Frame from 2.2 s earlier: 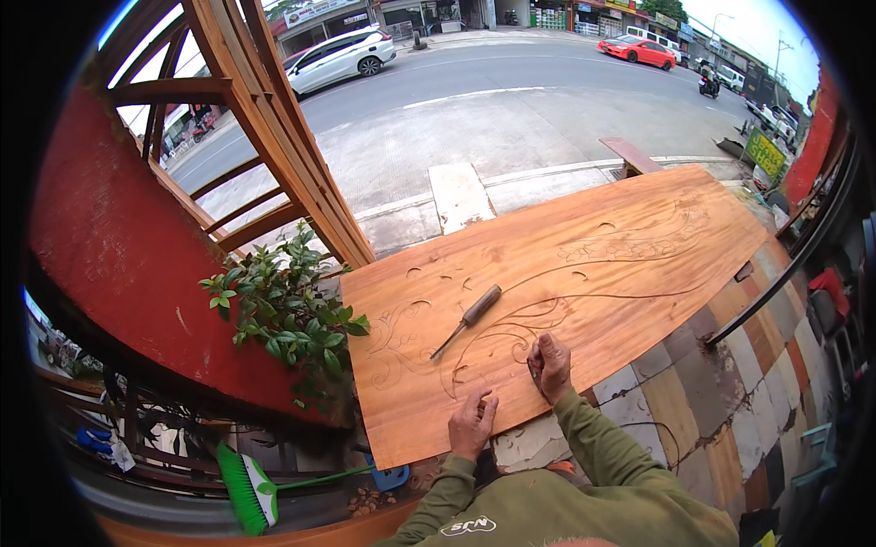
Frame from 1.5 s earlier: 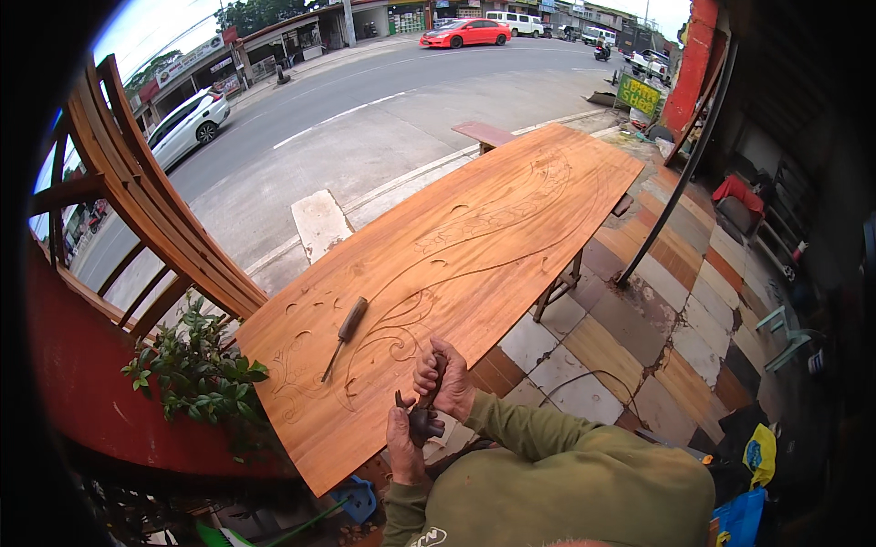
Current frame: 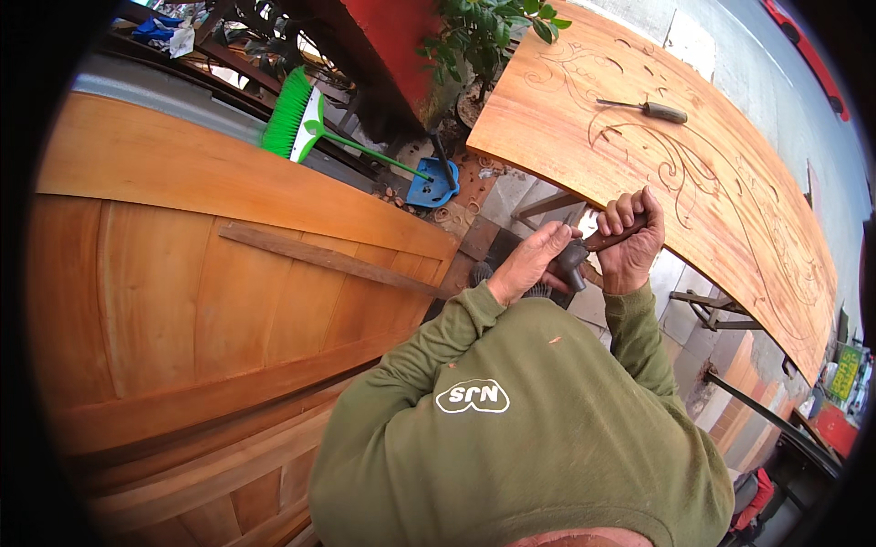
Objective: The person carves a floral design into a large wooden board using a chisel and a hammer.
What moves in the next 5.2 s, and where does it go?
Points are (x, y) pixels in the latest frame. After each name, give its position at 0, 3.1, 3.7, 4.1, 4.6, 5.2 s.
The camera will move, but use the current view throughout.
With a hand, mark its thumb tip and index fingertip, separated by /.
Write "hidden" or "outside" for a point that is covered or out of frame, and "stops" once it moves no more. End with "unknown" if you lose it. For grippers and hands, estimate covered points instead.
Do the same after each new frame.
claw hammer with wooden handle: (591, 243) hidden hidden outside outside (800, 65)
left hand: (564, 225)/(581, 238) (260, 159)/(205, 172) (264, 160)/(211, 166) (260, 164)/(211, 168) (254, 155)/(215, 154) (174, 127)/(131, 143)

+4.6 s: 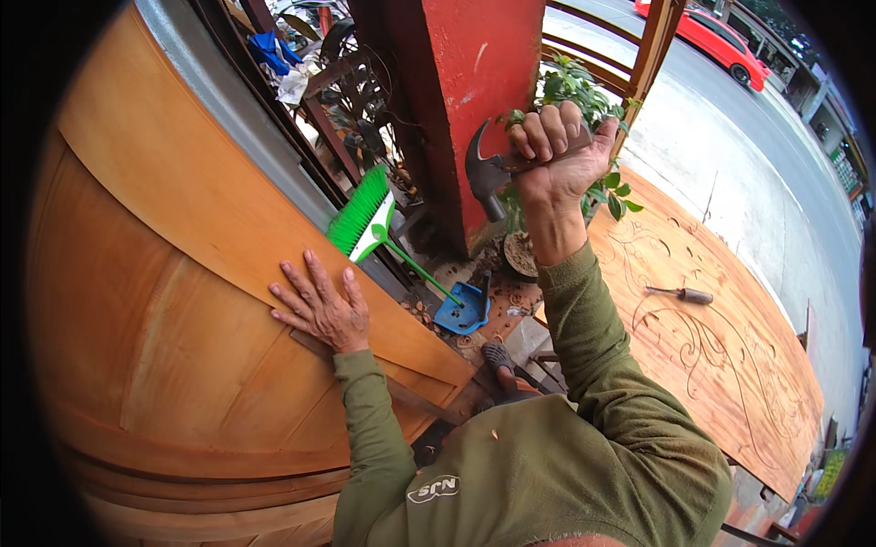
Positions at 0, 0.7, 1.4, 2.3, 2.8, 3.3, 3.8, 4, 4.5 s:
claw hammer with wooden handle: (517, 160) (818, 291) outside (546, 93) (578, 340) (625, 398) (680, 432) (686, 440) (695, 439)
left hand: (346, 271)/(306, 252) (287, 221)/(228, 207) (310, 234)/(236, 227) (298, 218)/(237, 201) (553, 365)/(548, 326) (598, 401)/(598, 375) (679, 422)/(673, 424) (697, 417)/(686, 425) (709, 415)/(693, 421)
right hand: (624, 121)/(575, 136) (856, 325)/(843, 330) outside (612, 62)/(608, 43) (669, 325)/(660, 303) (647, 420)/(654, 398) (671, 452)/(673, 440) (677, 459)/(680, 432) (693, 451)/(689, 448)

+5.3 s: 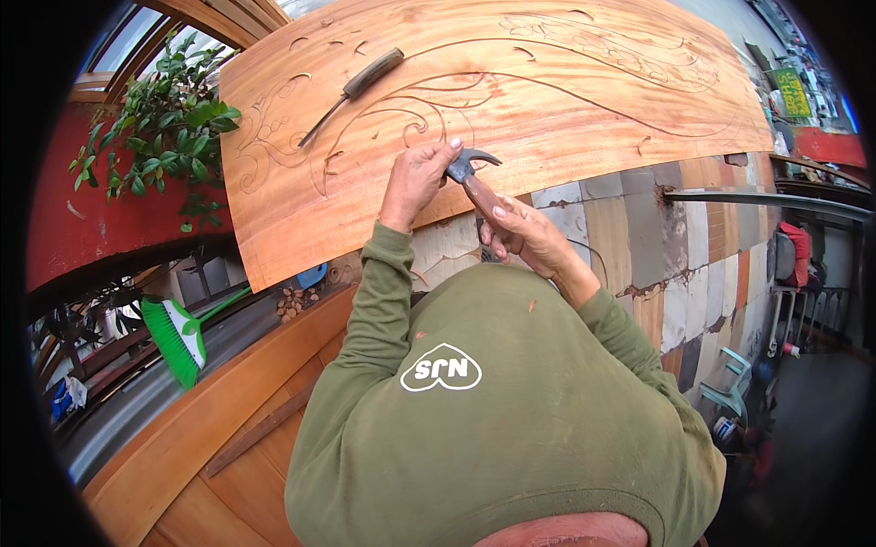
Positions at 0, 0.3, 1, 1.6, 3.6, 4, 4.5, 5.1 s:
claw hammer with wooden handle: (478, 191) (504, 188) (490, 181) (597, 174) (583, 81) (555, 63) (517, 19) outside
wood-handled carving chisel: (349, 93) (349, 93) (349, 93) (351, 95) (373, 98) (376, 91) (379, 81) (384, 77)
left hand: (456, 143)/(460, 168) (481, 145)/(486, 165) (467, 125)/(470, 158) (377, 81)/(361, 60) (314, 61)/(320, 63) (334, 49)/(322, 69) (325, 47)/(335, 56) (350, 34)/(344, 43)
right hand: (499, 211)/(478, 203) (515, 208)/(505, 192) (477, 202)/(478, 191) (573, 188)/(583, 163) (575, 97)/(564, 80) (548, 84)/(536, 70) (510, 41)/(495, 22) outside

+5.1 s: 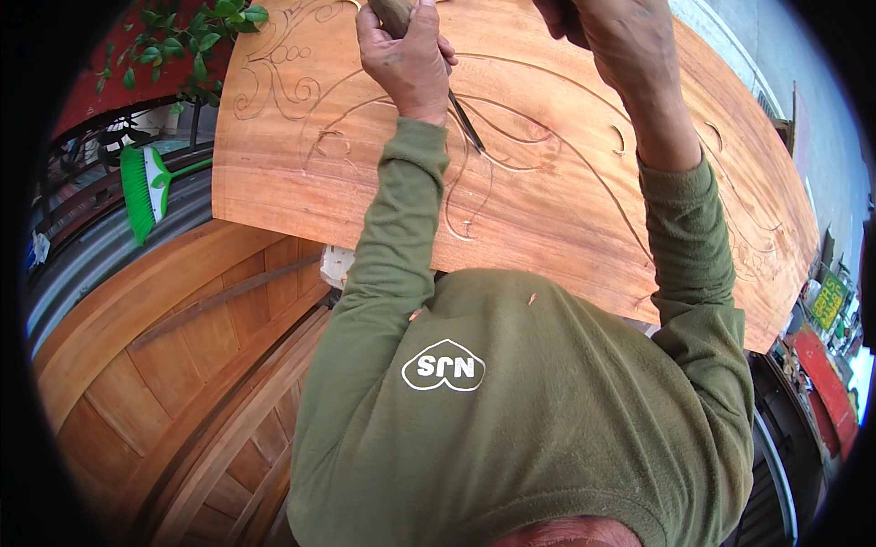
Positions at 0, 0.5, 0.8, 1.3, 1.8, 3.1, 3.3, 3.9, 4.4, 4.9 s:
claw hammer with wooden handle: (572, 19) hidden hidden hidden hidden outside outside outside hidden hidden
wood-handled carving chisel: (435, 71) (437, 72) (431, 76) (435, 74) (441, 74) (458, 79) (467, 74) (473, 81) (489, 77) (494, 83)
left hand: outside/(409, 3) (437, 6)/(416, 13) (424, 14)/(404, 20) (436, 13)/(413, 20) (444, 13)/(422, 22) (468, 18)/(451, 17) (479, 19)/(461, 20) (489, 26)/(471, 24) (515, 26)/(497, 23) (532, 33)/(514, 31)

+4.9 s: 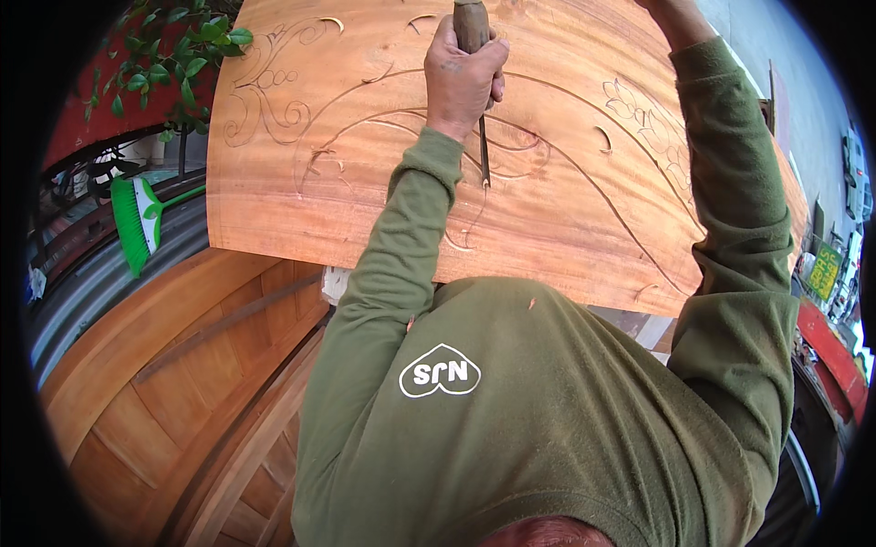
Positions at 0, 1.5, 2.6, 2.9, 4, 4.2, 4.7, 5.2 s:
claw hammer with wooden handle: hidden hidden (625, 59) (652, 69) (746, 117) (639, 134) (670, 140) (712, 103)
wood-handled carving chisel: (479, 96) (508, 110) (532, 128) (537, 129) (546, 156) (550, 159) (546, 163) (528, 158)
left hand: (511, 44)/(494, 43) (555, 78)/(544, 67) (579, 106)/(571, 93) (585, 112)/(578, 98) (598, 151)/(594, 137) (600, 159)/(596, 144) (595, 163)/(592, 146) (581, 148)/(575, 132)
right hand: outside (605, 24)/outside (616, 74)/(604, 25) (663, 53)/(678, 8) (707, 120)/(711, 114) (620, 148)/(634, 106) (653, 149)/(667, 117) (682, 101)/(697, 72)

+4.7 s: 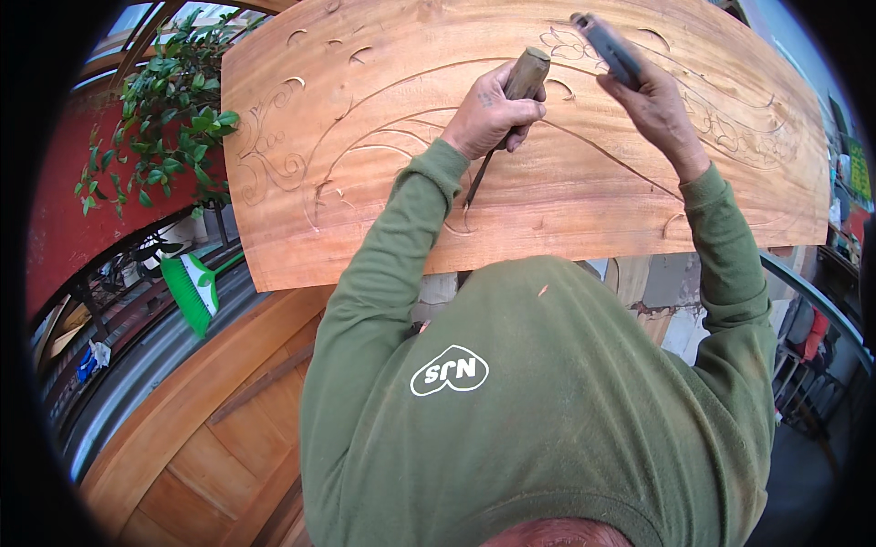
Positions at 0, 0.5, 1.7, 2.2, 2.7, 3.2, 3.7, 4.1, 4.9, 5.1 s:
claw hammer with wooden handle: (616, 57) (634, 2) hidden hidden (357, 92) (295, 126) hidden hidden (361, 166) (563, 91)
wood-handled carving chisel: (502, 129) (485, 130) (448, 139) (433, 145) (407, 172) (394, 196) (392, 203) (394, 213) (404, 273) (357, 264)
left hand: (547, 109)/(541, 96) (527, 102)/(518, 90) (468, 93)/(458, 85) (438, 100)/(426, 94) (392, 124)/(378, 123) (365, 160)/(352, 163) (356, 174)/(344, 182) (352, 188)/(342, 198) (352, 255)/(343, 258) (379, 247)/(361, 239)
right hand: (605, 74)/(601, 37) (604, 15)/outside outside outside (390, 77)/(319, 88) (317, 106)/(250, 134) (250, 156)/(187, 184) (242, 193)/(187, 243) (387, 155)/(328, 177) (558, 121)/(543, 69)

